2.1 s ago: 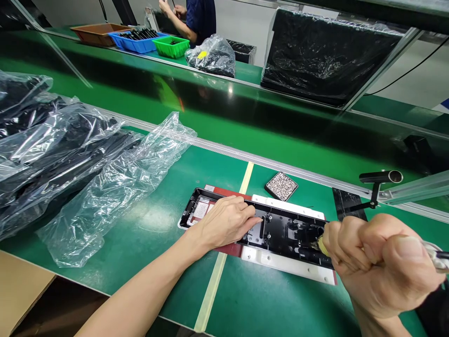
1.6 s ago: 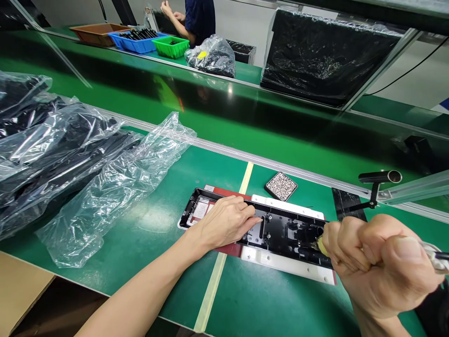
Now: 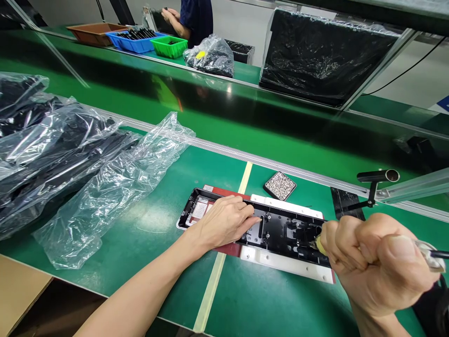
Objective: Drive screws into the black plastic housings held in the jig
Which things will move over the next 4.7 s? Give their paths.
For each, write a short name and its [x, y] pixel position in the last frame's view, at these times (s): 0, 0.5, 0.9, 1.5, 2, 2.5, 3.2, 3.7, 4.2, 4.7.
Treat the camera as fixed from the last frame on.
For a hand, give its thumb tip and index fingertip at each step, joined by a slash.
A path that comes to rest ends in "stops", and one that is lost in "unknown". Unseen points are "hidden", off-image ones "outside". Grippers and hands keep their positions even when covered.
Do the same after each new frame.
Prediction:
yellow-handled corded soldering iron: [355, 249] [355, 248] [354, 249] [355, 248] [354, 248] [355, 248] [356, 248] [354, 249] [380, 225] [353, 220]
right hand: [385, 229]/[373, 262] [383, 229]/[373, 262] [384, 227]/[374, 261] [384, 231]/[371, 262] [382, 231]/[370, 261] [385, 230]/[373, 260] [386, 230]/[372, 263] [383, 248]/[378, 272] outside/[415, 224] [404, 178]/[376, 216]

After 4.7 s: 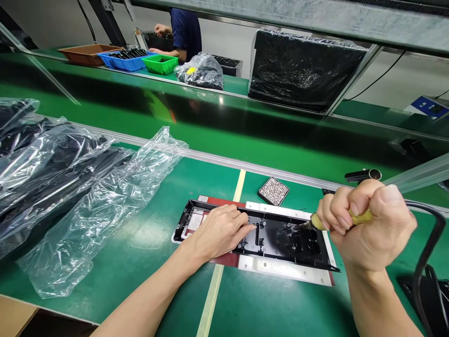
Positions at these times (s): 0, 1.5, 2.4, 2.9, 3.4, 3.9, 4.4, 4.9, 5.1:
yellow-handled corded soldering iron: [338, 220] hidden [319, 198] [330, 201] [323, 200] [330, 204] [328, 209] [321, 203] [333, 206]

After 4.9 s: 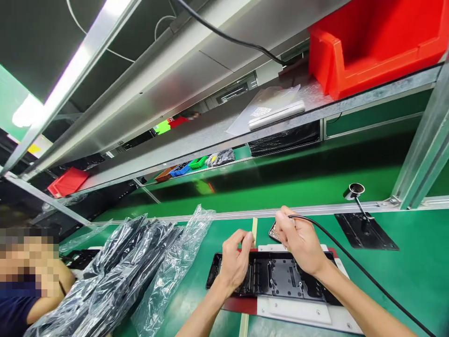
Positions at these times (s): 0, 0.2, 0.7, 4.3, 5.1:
left hand: [251, 234]/[256, 244] [270, 211]/[286, 211] [298, 222]/[308, 222] [299, 224]/[310, 225] [300, 220]/[310, 223]
right hand: [277, 215]/[285, 238] [275, 214]/[281, 239] [299, 225]/[288, 249] unknown

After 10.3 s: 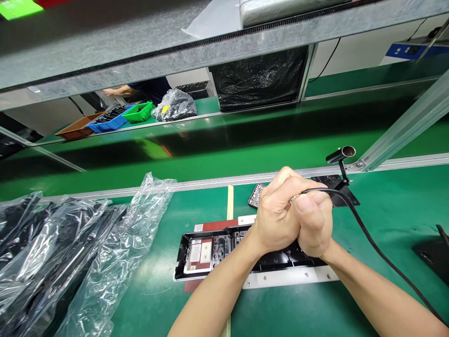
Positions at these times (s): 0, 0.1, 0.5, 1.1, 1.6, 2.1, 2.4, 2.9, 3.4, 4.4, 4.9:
left hand: [323, 195]/[328, 192] [322, 194]/[329, 193] [320, 194]/[331, 192] [319, 194]/[333, 192] [320, 195]/[329, 193] [319, 195]/[329, 193] [318, 195]/[330, 193] [319, 195]/[329, 193] [320, 195]/[328, 194] [244, 209]/[246, 219] [252, 237]/[246, 244]

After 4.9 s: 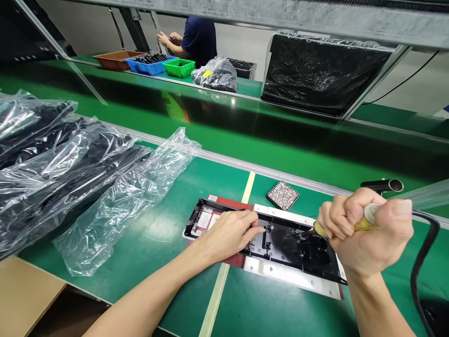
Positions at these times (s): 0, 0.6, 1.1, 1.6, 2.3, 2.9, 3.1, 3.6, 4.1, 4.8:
right hand: [387, 189]/[355, 223] [397, 196]/[360, 230] [396, 194]/[360, 228] [391, 193]/[359, 228] [387, 195]/[358, 228] [388, 197]/[360, 232] [390, 196]/[361, 232] [389, 198]/[360, 233] [385, 198]/[361, 233] [379, 199]/[360, 232]

